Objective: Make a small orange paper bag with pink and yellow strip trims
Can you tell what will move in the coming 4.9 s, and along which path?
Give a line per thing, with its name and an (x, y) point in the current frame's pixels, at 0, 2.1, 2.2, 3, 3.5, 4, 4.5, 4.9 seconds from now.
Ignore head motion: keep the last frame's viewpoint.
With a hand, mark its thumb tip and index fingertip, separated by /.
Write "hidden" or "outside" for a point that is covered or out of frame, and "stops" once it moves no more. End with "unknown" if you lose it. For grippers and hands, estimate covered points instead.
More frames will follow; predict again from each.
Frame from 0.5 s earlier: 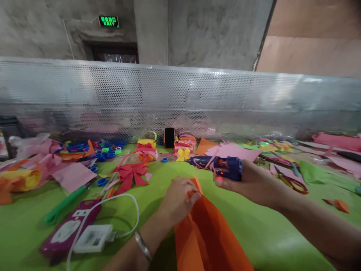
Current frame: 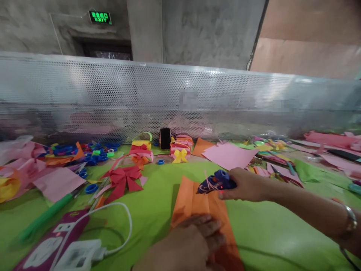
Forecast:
large folded orange paper sheet: (206, 215) (203, 217) (204, 216) (201, 223) (199, 212) (198, 225) (190, 221) (195, 213)
dark blue hot glue gun: (219, 181) hidden (295, 182) (300, 183) stops
left hand: outside/(228, 240) (223, 263)/(228, 239) (223, 262)/(228, 237) (180, 190)/(174, 179) (183, 185)/(182, 178) (192, 196)/(190, 188) (187, 191)/(187, 186) (176, 180)/(178, 179)

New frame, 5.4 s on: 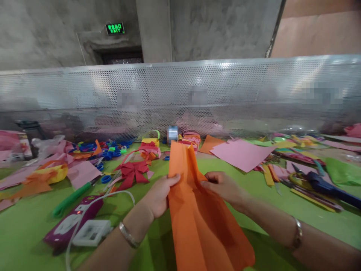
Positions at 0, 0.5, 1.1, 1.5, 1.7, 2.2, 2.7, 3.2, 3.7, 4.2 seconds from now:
large folded orange paper sheet: (197, 215) (204, 218) (199, 218) (192, 219) (190, 218) (191, 210) (192, 211) (191, 218) (202, 226) (195, 229)
left hand: (185, 176)/(188, 175) (191, 185)/(192, 182) (199, 189)/(196, 181) (193, 181)/(190, 176) (192, 180)/(188, 174) (194, 188)/(194, 181) (196, 196)/(195, 180) (194, 186)/(190, 178) (200, 183)/(194, 175) (193, 195)/(195, 191)
right hand: (200, 184)/(209, 189) (202, 186)/(203, 175) (197, 201)/(192, 195) (196, 189)/(195, 188) (200, 193)/(196, 190) (204, 196)/(203, 196) (201, 191)/(203, 194) (194, 190)/(191, 190) (203, 194)/(199, 191) (203, 197)/(205, 198)

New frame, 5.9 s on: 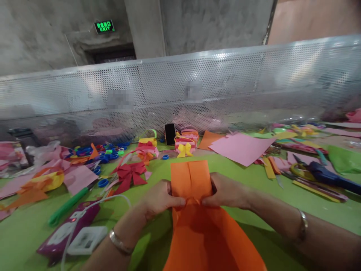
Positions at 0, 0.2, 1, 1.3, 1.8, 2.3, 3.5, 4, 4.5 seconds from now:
large folded orange paper sheet: (200, 224) (202, 225) (203, 223) (200, 219) (207, 219) (209, 228) (217, 237) (210, 240) (217, 247)
left hand: (187, 205)/(189, 202) (191, 202)/(193, 197) (192, 212)/(197, 197) (189, 210)/(194, 199) (194, 202)/(195, 185) (187, 195)/(192, 193) (188, 208)/(204, 197) (190, 212)/(200, 204) (186, 210)/(186, 193)
right hand: (204, 204)/(191, 193) (206, 202)/(193, 193) (200, 207)/(191, 203) (203, 206)/(189, 197) (202, 200)/(190, 189) (202, 196)/(205, 190) (208, 206)/(214, 207) (206, 207)/(213, 212) (208, 199)/(212, 208)

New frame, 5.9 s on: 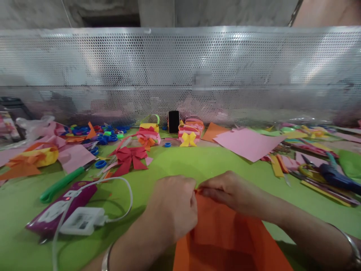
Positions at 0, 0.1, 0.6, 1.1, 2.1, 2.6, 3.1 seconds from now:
large folded orange paper sheet: (226, 237) (223, 237) (225, 235) (239, 242) (222, 222) (213, 209) (244, 207)
left hand: (189, 191)/(190, 200) (189, 190)/(190, 198) (190, 192)/(190, 203) (200, 187)/(197, 200) (200, 166)/(236, 186) unknown

